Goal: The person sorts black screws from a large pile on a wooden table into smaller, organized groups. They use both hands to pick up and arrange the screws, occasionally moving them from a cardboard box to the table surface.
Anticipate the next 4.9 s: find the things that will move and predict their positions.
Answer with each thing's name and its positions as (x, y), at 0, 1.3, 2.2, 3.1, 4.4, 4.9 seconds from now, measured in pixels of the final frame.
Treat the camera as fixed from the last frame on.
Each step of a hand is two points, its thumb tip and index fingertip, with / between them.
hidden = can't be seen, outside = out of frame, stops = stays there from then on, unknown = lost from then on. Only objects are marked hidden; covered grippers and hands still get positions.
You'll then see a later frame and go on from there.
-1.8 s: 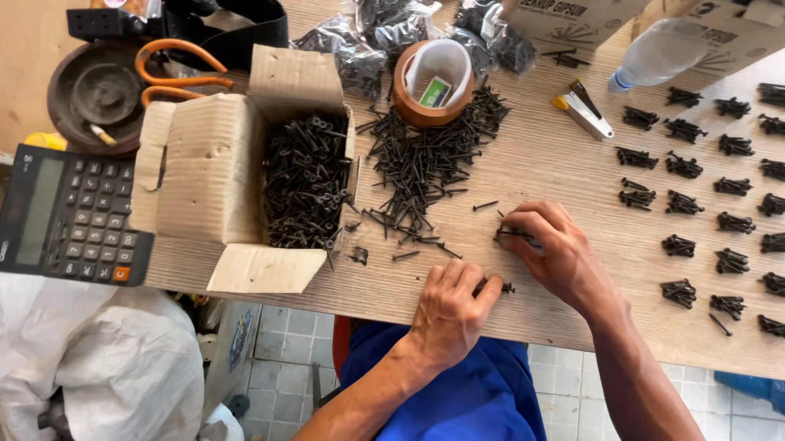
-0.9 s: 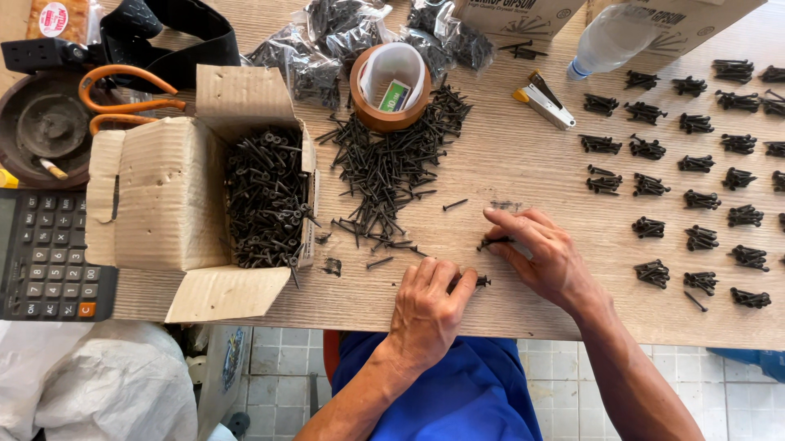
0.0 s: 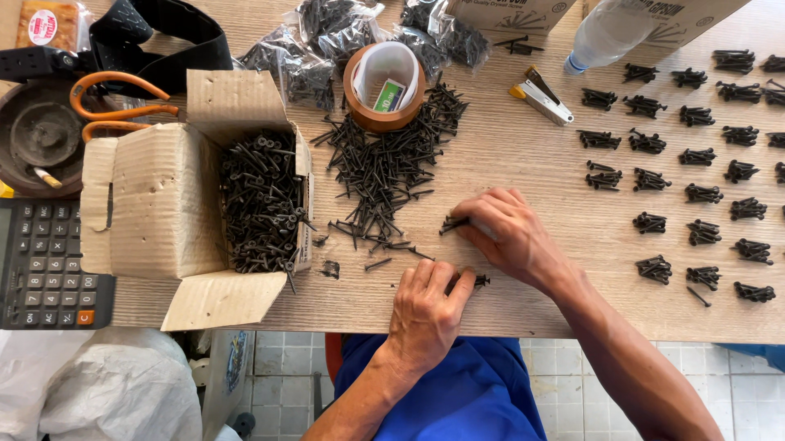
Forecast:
small bunch of black screws: (456, 224) (489, 232) (471, 258) (606, 219) stops
left hand: (456, 277)/(468, 270) (457, 278)/(472, 271) (463, 297)/(457, 254) (570, 239)/(604, 205) (362, 269)/(373, 264) (429, 284)/(443, 259)
right hand: (458, 227)/(456, 217) (487, 195)/(493, 195) (473, 277)/(472, 249) (601, 228)/(606, 212) (414, 251)/(400, 240) (456, 269)/(446, 254)

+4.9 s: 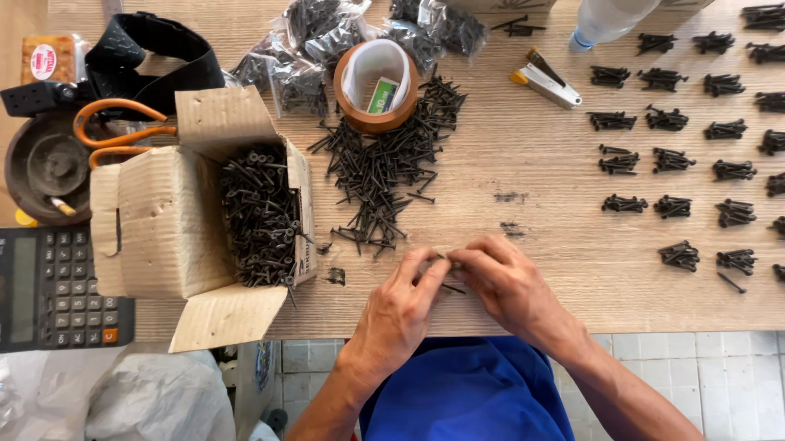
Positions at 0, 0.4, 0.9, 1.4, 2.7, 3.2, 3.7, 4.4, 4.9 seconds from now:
left hand: (436, 285)/(449, 259) (446, 286)/(436, 242) (449, 283)/(434, 234) (452, 286)/(450, 255) (458, 283)/(462, 270) stops
right hand: (463, 269)/(451, 254) (454, 204)/(444, 191) (454, 234)/(461, 232) (453, 214)/(445, 198) (495, 219)/(491, 215) (489, 236)/(486, 232) (467, 218)/(474, 214) (469, 232)/(467, 230) (468, 226)/(458, 207)

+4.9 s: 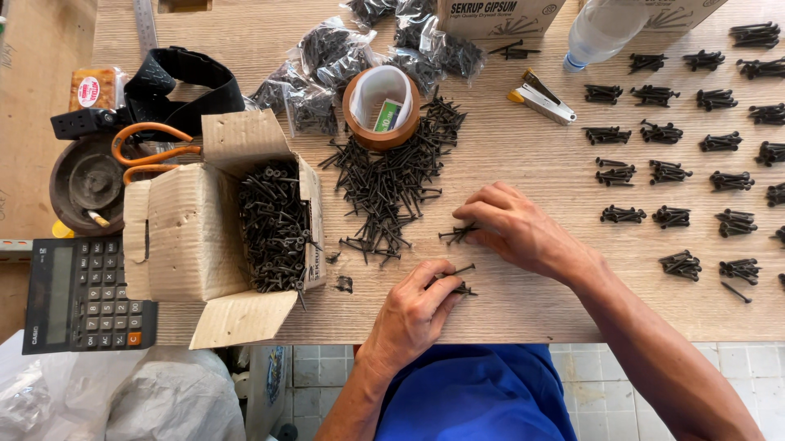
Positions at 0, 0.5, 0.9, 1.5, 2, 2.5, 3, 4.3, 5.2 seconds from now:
right hand: (469, 236)/(458, 217) (437, 194)/(440, 189) (472, 205)/(470, 201) (455, 224)/(453, 222) (484, 237)/(482, 239) (468, 250)/(469, 247) (487, 242)/(479, 244) (459, 222)/(460, 218) (467, 249)/(458, 246)

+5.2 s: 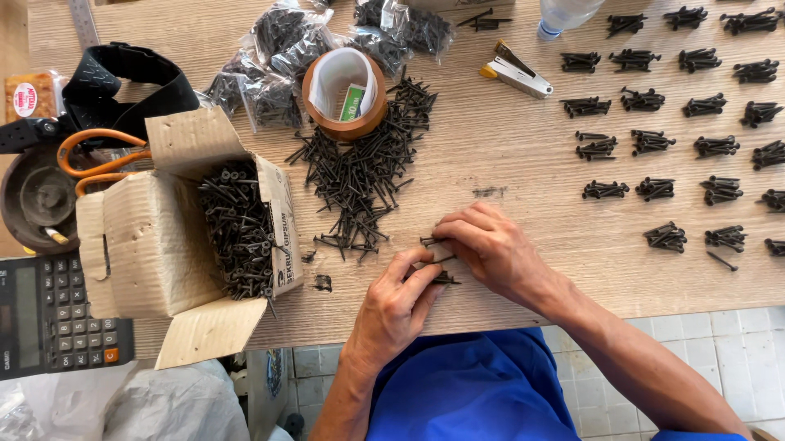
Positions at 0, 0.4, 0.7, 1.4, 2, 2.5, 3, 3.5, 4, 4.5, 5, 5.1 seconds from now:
small bunch of black screws: (442, 277) (440, 277) (440, 277) (454, 266) (563, 256) (605, 237) stops
loose handful of black screws: hidden hidden hidden hidden hidden hidden hidden (399, 176) (435, 181) stops
left hand: (439, 284)/(439, 266) (446, 281)/(434, 260) (443, 287)/(433, 265) (452, 279)/(452, 257) (553, 272)/(555, 251) (593, 255)/(592, 227) (564, 258)/(571, 225) (364, 204)/(359, 181) (366, 205)/(365, 188) (423, 224)/(411, 213) (423, 216)/(413, 218) (423, 219)/(413, 220)
right hand: (445, 238)/(436, 234) (445, 241)/(442, 232) (445, 236)/(444, 229) (454, 251)/(450, 245) (579, 261)/(567, 252) (614, 248)/(612, 229) (587, 251)/(585, 228) (392, 207)/(380, 185) (458, 218)/(459, 203) (454, 212)/(453, 202) (451, 213)/(454, 195) (446, 217)/(449, 196)

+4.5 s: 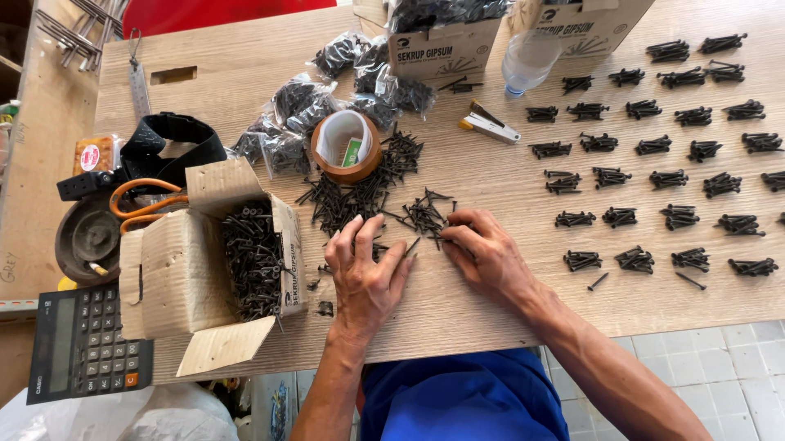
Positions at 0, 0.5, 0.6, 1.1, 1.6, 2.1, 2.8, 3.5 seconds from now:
few black screws: (442, 238) (444, 238) (442, 240) (448, 239) (456, 252) (452, 274) (459, 284) (449, 294)
left hand: (413, 255)/(403, 246) (412, 248)/(404, 250) (413, 250)/(404, 251) (404, 249)/(395, 253) (438, 287)/(434, 283) (441, 291)/(440, 276) (456, 291)/(455, 273) (448, 301)/(448, 269)
right hand: (441, 244)/(440, 236) (438, 245)/(440, 230) (434, 249)/(436, 231) (445, 248)/(443, 224) (454, 259)/(453, 249) (461, 283)/(456, 268) (483, 264)/(476, 260) (464, 296)/(450, 277)

